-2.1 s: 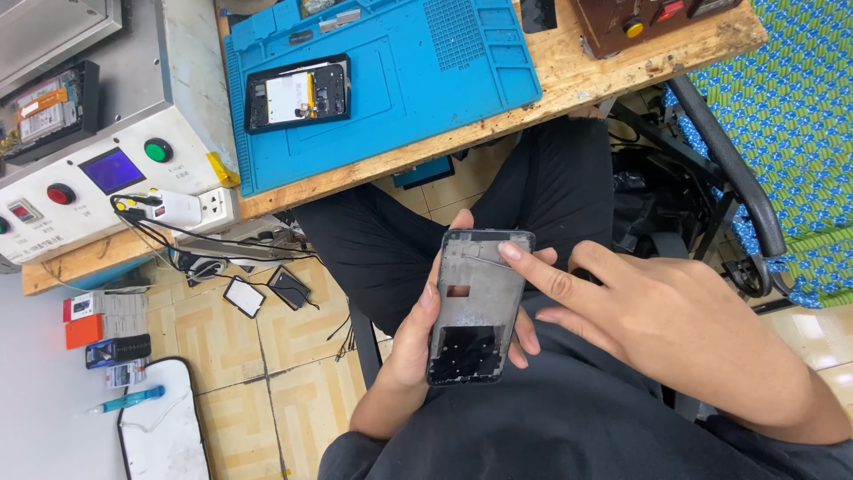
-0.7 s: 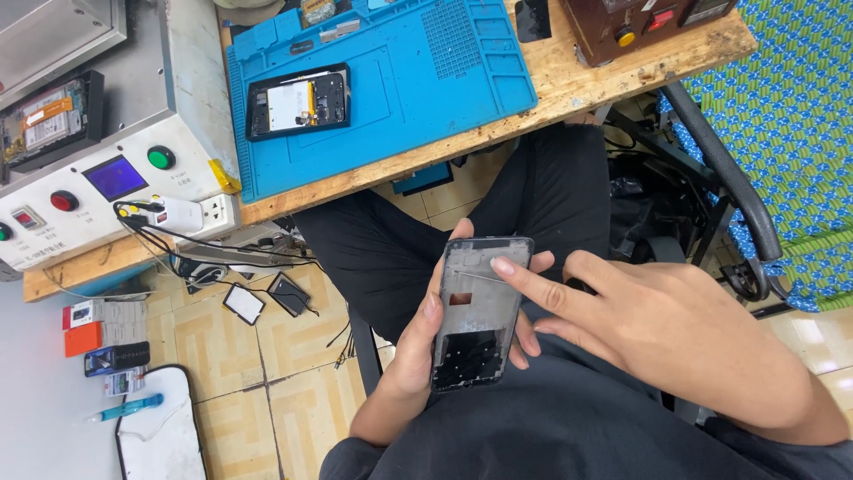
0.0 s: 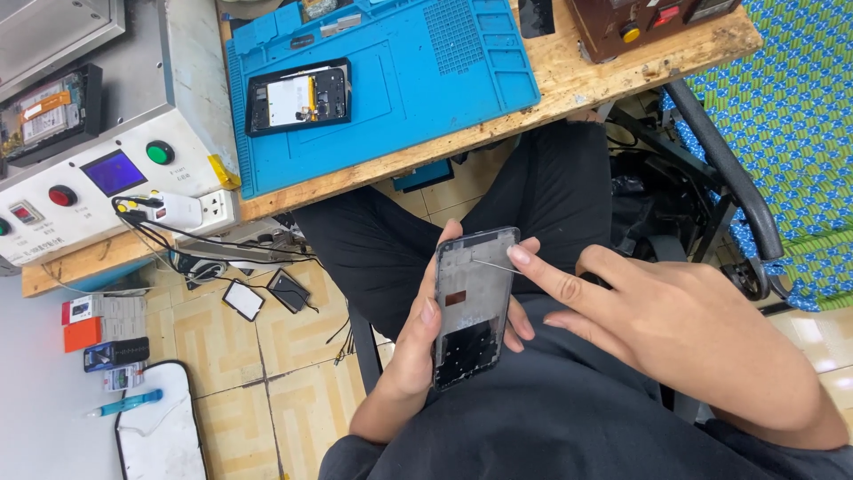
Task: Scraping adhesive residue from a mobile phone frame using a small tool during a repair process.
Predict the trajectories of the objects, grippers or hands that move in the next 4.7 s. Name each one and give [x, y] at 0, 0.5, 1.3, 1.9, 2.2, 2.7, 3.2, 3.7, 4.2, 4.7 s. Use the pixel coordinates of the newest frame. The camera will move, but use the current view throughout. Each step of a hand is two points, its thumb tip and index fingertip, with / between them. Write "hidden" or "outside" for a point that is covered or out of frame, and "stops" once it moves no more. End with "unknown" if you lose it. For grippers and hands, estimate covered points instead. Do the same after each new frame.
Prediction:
gray and black phone frame: [473, 308] [474, 304] [478, 310] [466, 299] [468, 291] [469, 299] [470, 314] [474, 313] stops
black rotary tool with metal rod: [594, 281] [595, 277] [586, 280] [595, 280] [597, 278] [593, 279] [592, 272] [589, 271] [597, 269] [612, 272]
left hand: [433, 306]/[457, 219] [438, 307]/[458, 220] [433, 297]/[469, 215] [452, 310]/[460, 229] [465, 313]/[461, 230] [441, 295]/[457, 217] [427, 277]/[481, 218] [438, 279]/[489, 218] [443, 282]/[491, 219] [445, 286]/[489, 218]
right hand: [559, 330]/[520, 253] [557, 324]/[519, 247] [556, 331]/[512, 254] [561, 330]/[519, 256] [561, 325]/[518, 250] [558, 324]/[514, 249] [554, 315]/[516, 242] [550, 314]/[511, 239] [555, 309]/[520, 234] [571, 314]/[536, 235]

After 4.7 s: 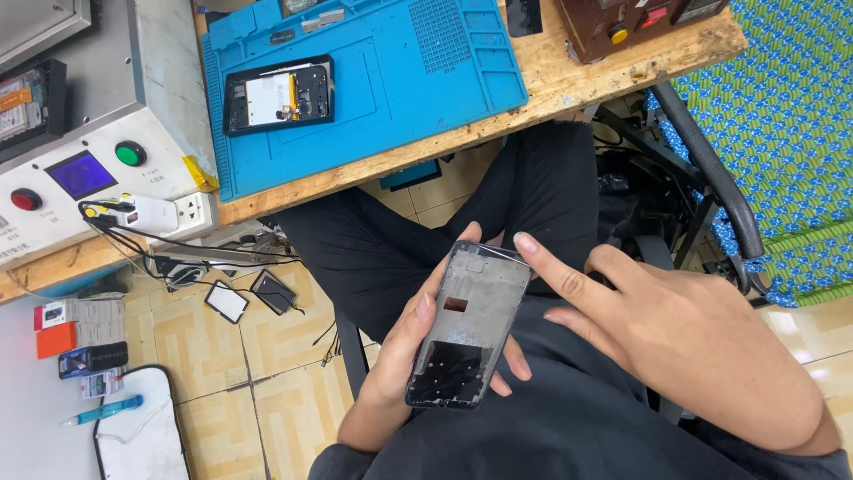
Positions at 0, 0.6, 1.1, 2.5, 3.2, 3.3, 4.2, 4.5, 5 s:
gray and black phone frame: [468, 324] [456, 323] [423, 338] [337, 220] [319, 262] [312, 263] [322, 249] [419, 203] [326, 217]
black rotary tool with metal rod: [600, 280] [585, 272] [551, 248] [565, 302] [554, 296] [554, 296] [536, 303] [528, 306] [523, 299]
left hand: [430, 298]/[475, 224] [416, 289]/[466, 225] [409, 287]/[466, 218] [239, 268]/[406, 282] [208, 323]/[379, 314] [205, 319]/[375, 312] [223, 299]/[380, 301] [354, 275]/[402, 235] [254, 229]/[390, 219]
right hand: [558, 321]/[523, 243] [548, 318]/[507, 243] [498, 268]/[481, 216] [571, 356]/[497, 295] [547, 325]/[488, 286] [547, 330]/[486, 287] [533, 336]/[472, 277] [527, 333]/[474, 262] [524, 330]/[508, 270]

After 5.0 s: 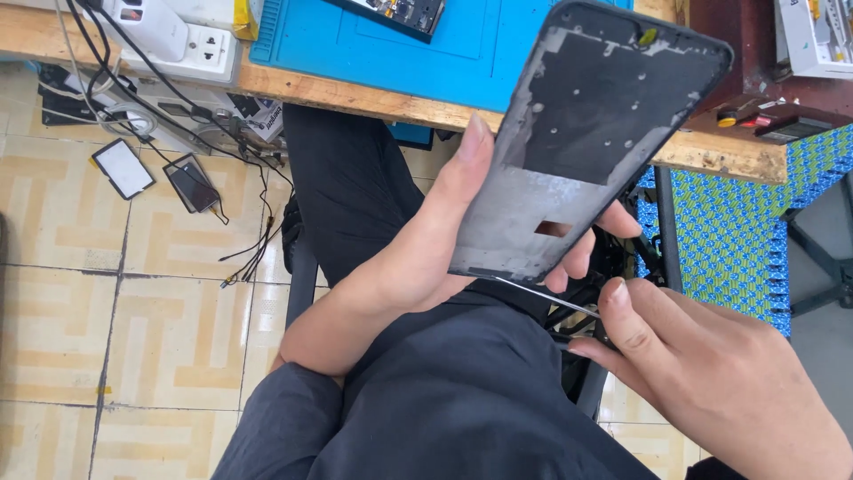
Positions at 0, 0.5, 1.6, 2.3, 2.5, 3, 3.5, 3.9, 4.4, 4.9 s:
gray and black phone frame: [576, 160] [482, 133] [472, 269] [479, 249] [480, 245] [509, 262] [518, 269] [524, 274] [538, 293] [541, 283]
black rotary tool with metal rod: [606, 320] [603, 317] [638, 299] [659, 308] [656, 308] [643, 305] [641, 305] [634, 303] [630, 294] [602, 310]
left hand: [487, 129]/[624, 197] [414, 176]/[579, 156] [471, 346]/[499, 210] [457, 320]/[519, 197] [461, 312]/[522, 199] [497, 326]/[556, 222] [500, 336]/[571, 239] [511, 343]/[575, 242] [531, 368]/[580, 273] [536, 349]/[571, 234]
right hand: [581, 346]/[614, 288] [566, 352]/[574, 266] [584, 323]/[595, 231] [607, 339]/[609, 251] [602, 341]/[600, 254] [590, 338]/[588, 249] [583, 343]/[587, 248] [576, 343]/[584, 247] [576, 327]/[593, 232] [561, 339]/[559, 251]

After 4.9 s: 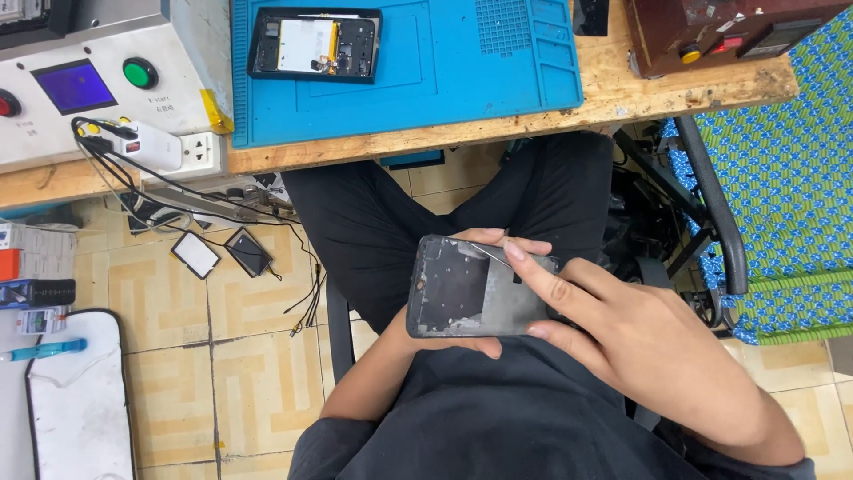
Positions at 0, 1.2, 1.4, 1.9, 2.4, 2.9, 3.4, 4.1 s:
left hand: [494, 353]/[501, 236] [495, 353]/[515, 227] stops

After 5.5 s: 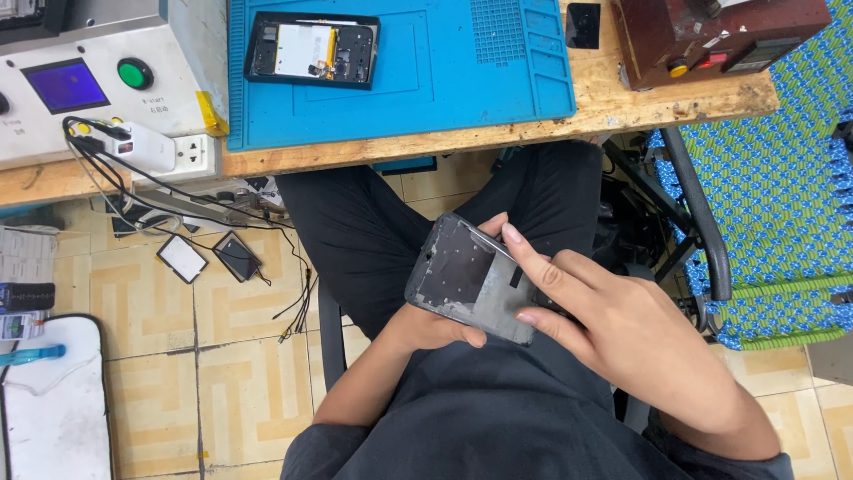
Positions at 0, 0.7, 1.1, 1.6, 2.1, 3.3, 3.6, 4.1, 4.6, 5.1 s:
gray and black phone frame: [481, 281] [483, 282] [468, 285] [455, 288] [451, 283] [480, 265] [486, 267] [487, 275] [486, 269] [485, 262]
black rotary tool with metal rod: [557, 283] [558, 284] [572, 280] [573, 279] [570, 282] [558, 218] [565, 227] [564, 252] [550, 252] [539, 241]
left hand: [481, 340]/[497, 220] [482, 343]/[499, 219] [452, 336]/[509, 223] [418, 321]/[505, 231] [420, 317]/[502, 226] [484, 318]/[492, 243] [500, 332]/[498, 231] [511, 311]/[494, 209] [500, 270]/[496, 208] [490, 254]/[492, 203]
right hand: [525, 319]/[508, 232] [524, 322]/[508, 236] [541, 317]/[517, 228] [542, 314]/[520, 225] [538, 316]/[516, 227] [500, 218]/[531, 198] [506, 221]/[539, 205] [510, 248]/[521, 239] [499, 251]/[500, 239] [493, 238]/[501, 243]

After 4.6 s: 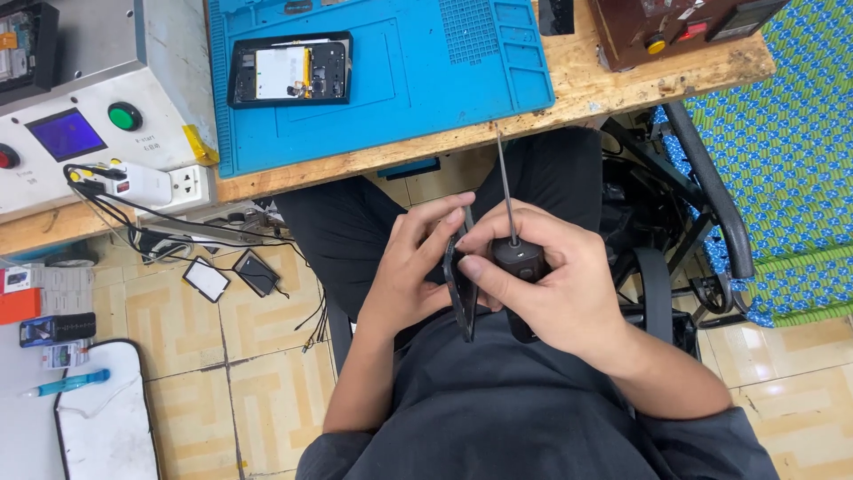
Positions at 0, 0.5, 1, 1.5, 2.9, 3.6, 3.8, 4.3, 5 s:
gray and black phone frame: [461, 276] [463, 268] [440, 249] [429, 317] [448, 316] [470, 307] [462, 322] [430, 331] [427, 235]
black rotary tool with metal rod: [517, 256] [506, 246] [653, 218] [762, 384] [554, 241] [544, 235] [583, 222] outside [804, 341]
left hand: [479, 275]/[462, 215] [471, 259]/[463, 209] [458, 294]/[443, 193] [375, 346]/[495, 270] [412, 357]/[496, 277] [453, 361]/[509, 308] [431, 374]/[515, 260] [370, 358]/[454, 359] [387, 239]/[449, 169]
right hand: [466, 259]/[465, 247] [460, 246]/[468, 251] [605, 211]/[616, 222] [722, 367]/[720, 361] [486, 245]/[496, 233] [488, 224]/[501, 233] [533, 201]/[544, 211] outside outside/[816, 280]

